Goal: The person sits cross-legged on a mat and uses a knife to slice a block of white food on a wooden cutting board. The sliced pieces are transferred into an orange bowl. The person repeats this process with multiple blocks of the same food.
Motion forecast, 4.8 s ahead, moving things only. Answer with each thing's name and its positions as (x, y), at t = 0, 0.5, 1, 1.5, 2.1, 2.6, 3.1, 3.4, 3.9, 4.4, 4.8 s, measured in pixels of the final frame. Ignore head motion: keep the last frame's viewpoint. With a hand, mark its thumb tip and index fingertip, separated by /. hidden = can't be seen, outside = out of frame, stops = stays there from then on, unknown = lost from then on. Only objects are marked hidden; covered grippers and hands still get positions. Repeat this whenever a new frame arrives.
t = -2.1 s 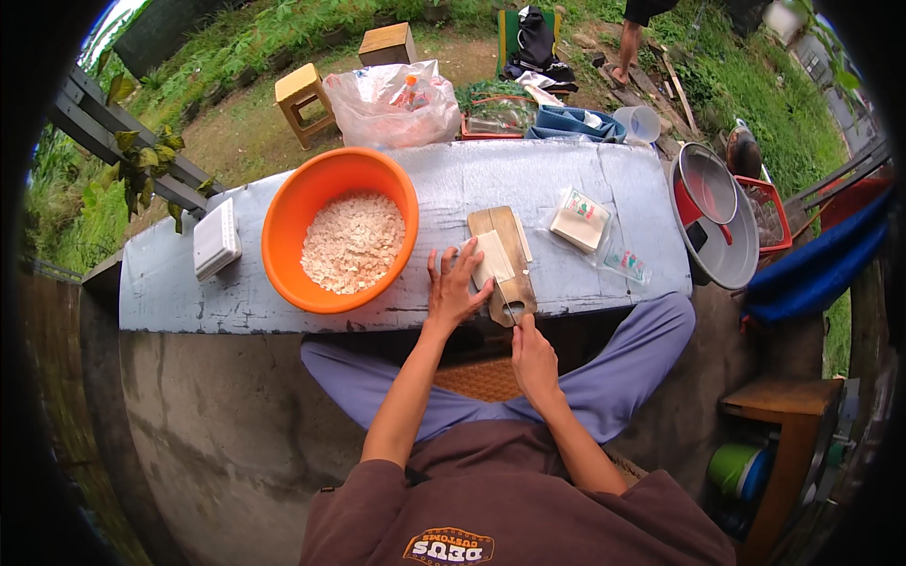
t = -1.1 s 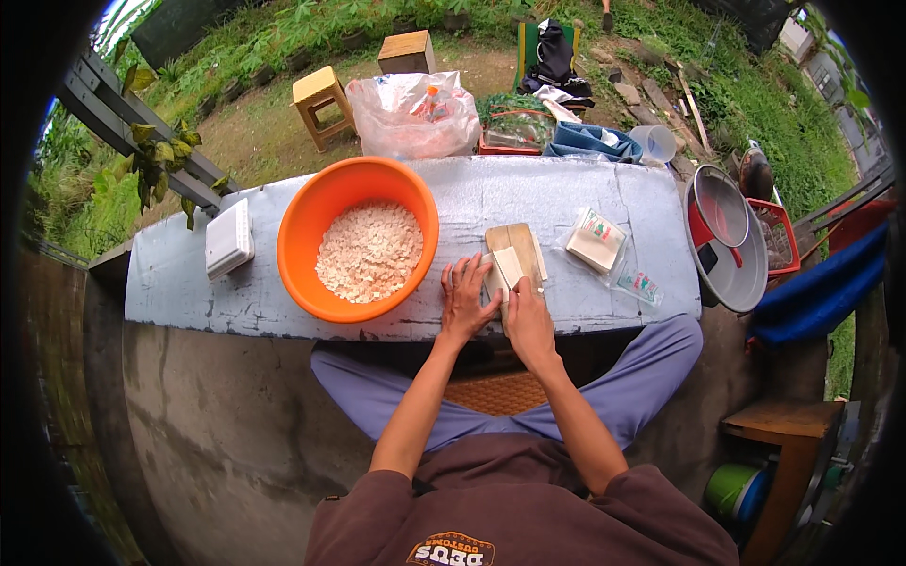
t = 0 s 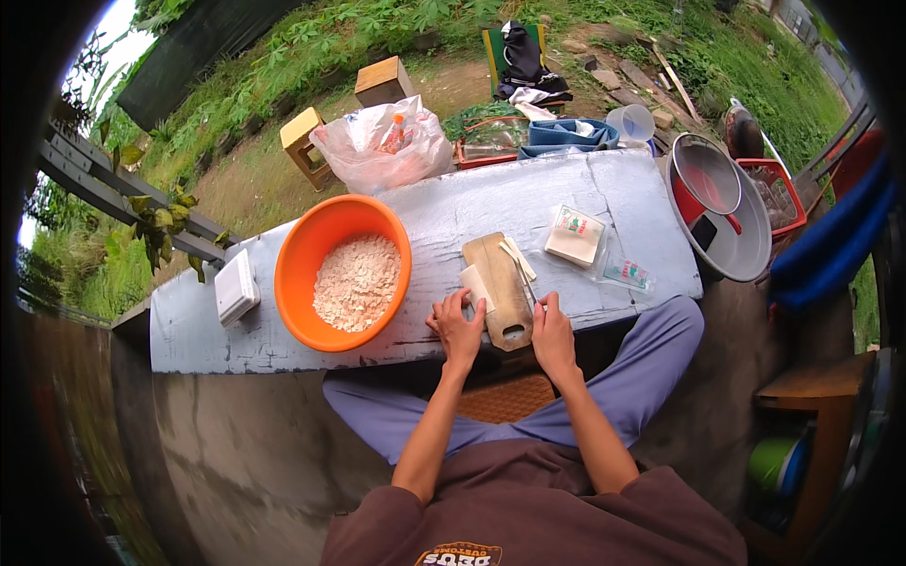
black-handled kitchen knife: (529, 291) (526, 278) (522, 293) (501, 288) (500, 287) (506, 298) (512, 314) (518, 332) (507, 302) (498, 288) (501, 292)
block of white food: (476, 289) (480, 293) (487, 284) stops
left hand: (483, 304)/(469, 292) (468, 282)/(462, 265) (482, 276)/(474, 255) (495, 301)/(489, 272) stops
right hand: (539, 305)/(542, 305) (534, 292)/(538, 291) (528, 308)/(532, 308) (504, 302)/(509, 297) (503, 301)/(508, 291) (508, 313)/(514, 306) (515, 331)/(520, 324) (520, 345)/(526, 343) (511, 313)/(517, 311) (498, 300)/(504, 291) (500, 306)/(505, 297)

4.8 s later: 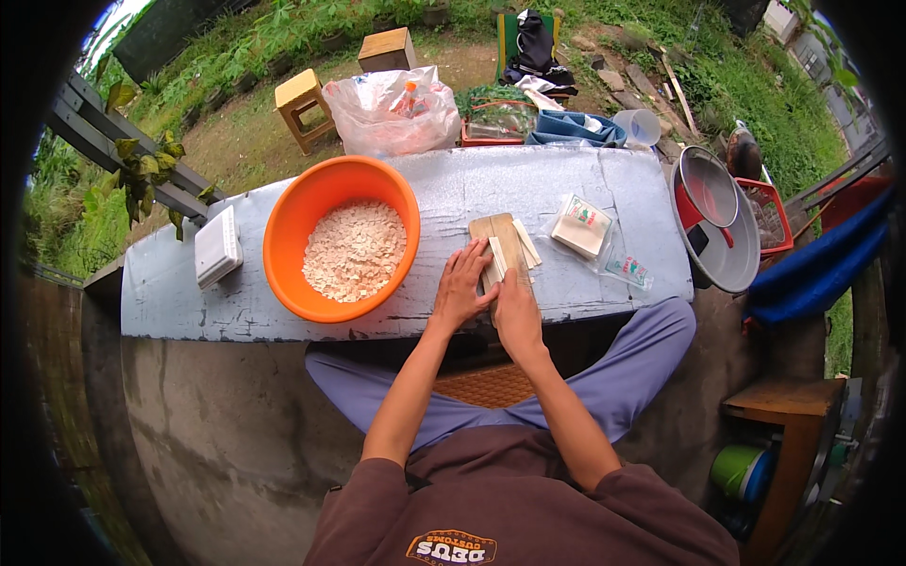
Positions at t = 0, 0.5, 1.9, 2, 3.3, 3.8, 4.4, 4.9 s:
black-handled kitchen knife: (503, 273) (507, 296) (497, 269) (497, 269) (507, 306) (494, 272) (491, 274) (495, 286)
right hand: (500, 288)/(506, 279) (508, 313)/(514, 305) (497, 281)/(504, 273) (497, 281)/(504, 272) (514, 326)/(520, 324) (497, 278)/(503, 275) (493, 287)/(498, 277) (496, 296)/(501, 292)

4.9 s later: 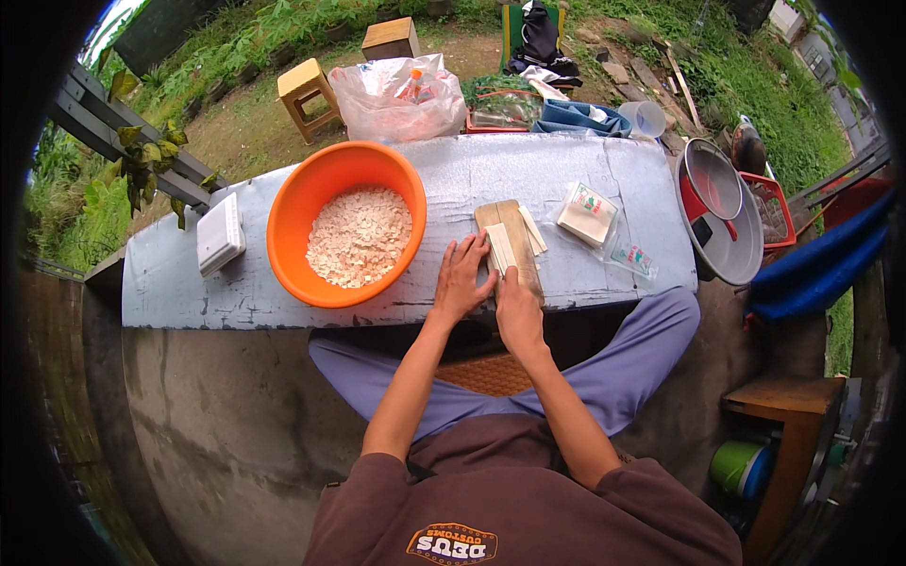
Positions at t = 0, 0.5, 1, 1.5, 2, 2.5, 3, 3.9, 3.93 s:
black-handled kitchen knife: (501, 273) (505, 287) (507, 298) (509, 272) (536, 264) (526, 275) (523, 269) stops
wooden cutting board: (508, 255) (508, 255) (508, 255) (508, 255) (508, 255) (500, 263) (492, 266) stops
right hand: (502, 283)/(507, 280) (505, 302)/(512, 297) (507, 314)/(514, 312) (511, 287)/(518, 286) (540, 280)/(544, 282) (521, 288)/(530, 292) (532, 281)/(538, 286) stops

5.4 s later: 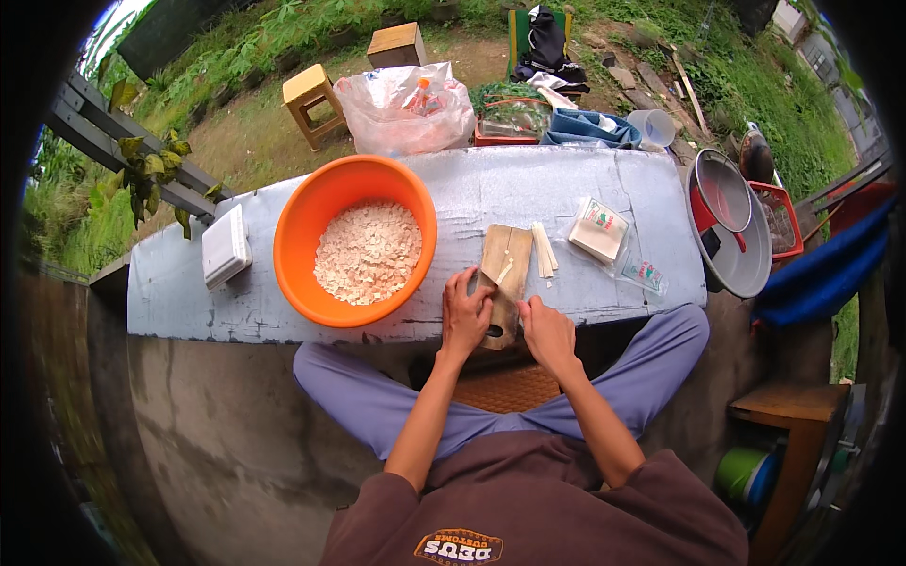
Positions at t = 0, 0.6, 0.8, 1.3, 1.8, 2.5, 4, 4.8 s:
black-handled kitchen knife: (508, 296) (506, 297) (507, 302) (502, 304) (509, 313) (521, 279) (540, 266) (541, 263)
left hand: (487, 300)/(489, 290) (483, 302)/(485, 293) (485, 304)/(485, 296) (484, 304)/(481, 297) (483, 301)/(475, 289) (494, 277)/(493, 267) (469, 269)/(464, 253) (477, 257)/(473, 255)
right hand: (518, 301)/(530, 310) (514, 303)/(527, 313) (516, 310)/(528, 320) (509, 310)/(521, 320) (521, 314)/(531, 325) (532, 285)/(540, 297) (542, 286)/(550, 276) (545, 286)/(552, 279)

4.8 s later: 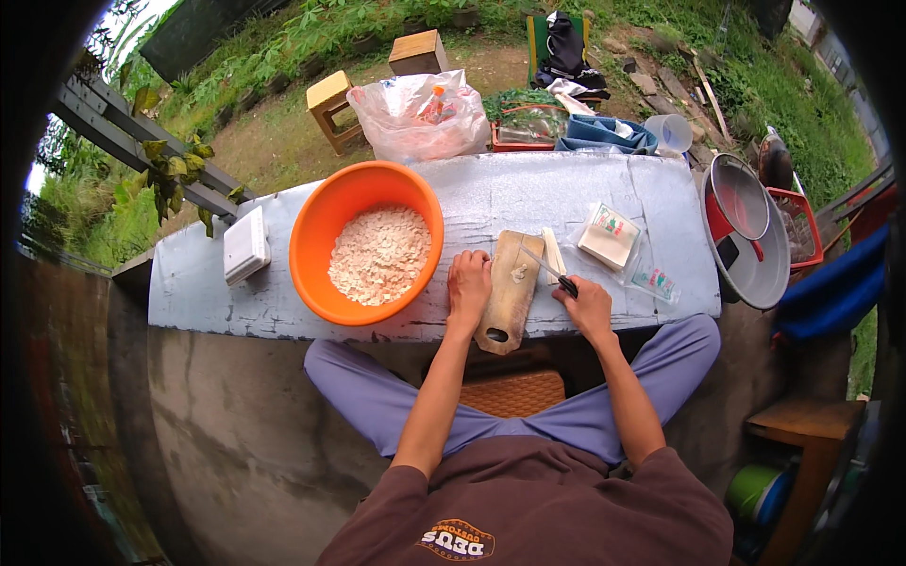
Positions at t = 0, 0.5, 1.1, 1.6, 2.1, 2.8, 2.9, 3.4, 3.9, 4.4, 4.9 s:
black-handled kitchen knife: (552, 270) (531, 243) (567, 264) (565, 262) (567, 257) (565, 256) (566, 257) (576, 252) (544, 279) (538, 293) (532, 292)
left hand: (488, 263)/(485, 261) (489, 266)/(487, 261) (506, 263)/(505, 252) (535, 268)/(525, 259) (541, 243)/(529, 247) (542, 246)/(534, 237) (543, 245)/(534, 239) (539, 232)/(535, 231) (503, 275)/(501, 267) (510, 290)/(510, 279) (508, 295)/(512, 284)
right hand: (555, 293)/(563, 287) (532, 260)/(539, 261) (566, 277)/(574, 274) (564, 274)/(572, 271) (567, 272)/(573, 269) (567, 271)/(573, 270) (567, 271)/(573, 271) (572, 267)/(576, 267) (551, 290)/(554, 296) (549, 300)/(558, 308) (543, 301)/(555, 309)

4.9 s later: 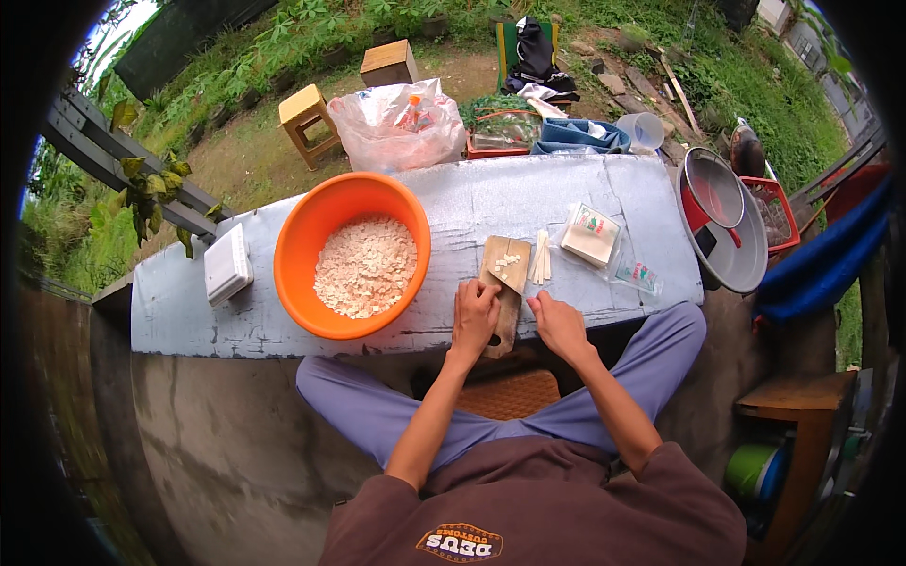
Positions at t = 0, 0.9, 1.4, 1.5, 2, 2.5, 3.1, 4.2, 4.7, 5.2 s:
black-handled kitchen knife: (518, 293) (517, 302) (508, 299) (509, 308) (507, 308) (502, 308) (504, 320) (502, 330) (531, 283) (534, 291)
left hand: (495, 298)/(498, 287) (491, 304)/(493, 294) (486, 311)/(489, 299) (484, 311)/(487, 300) (483, 314)/(484, 305) (481, 318)/(482, 310) (480, 320)/(478, 314) (477, 323)/(473, 322) (481, 312)/(477, 303) (485, 283)/(483, 269)
right hand: (531, 301)/(543, 308) (527, 308)/(540, 315) (519, 306)/(531, 313) (520, 310)/(532, 317) (518, 316)/(528, 322) (511, 312)/(522, 319) (511, 324)/(524, 330) (512, 334)/(525, 341) (545, 294)/(556, 303) (537, 298)/(546, 306)

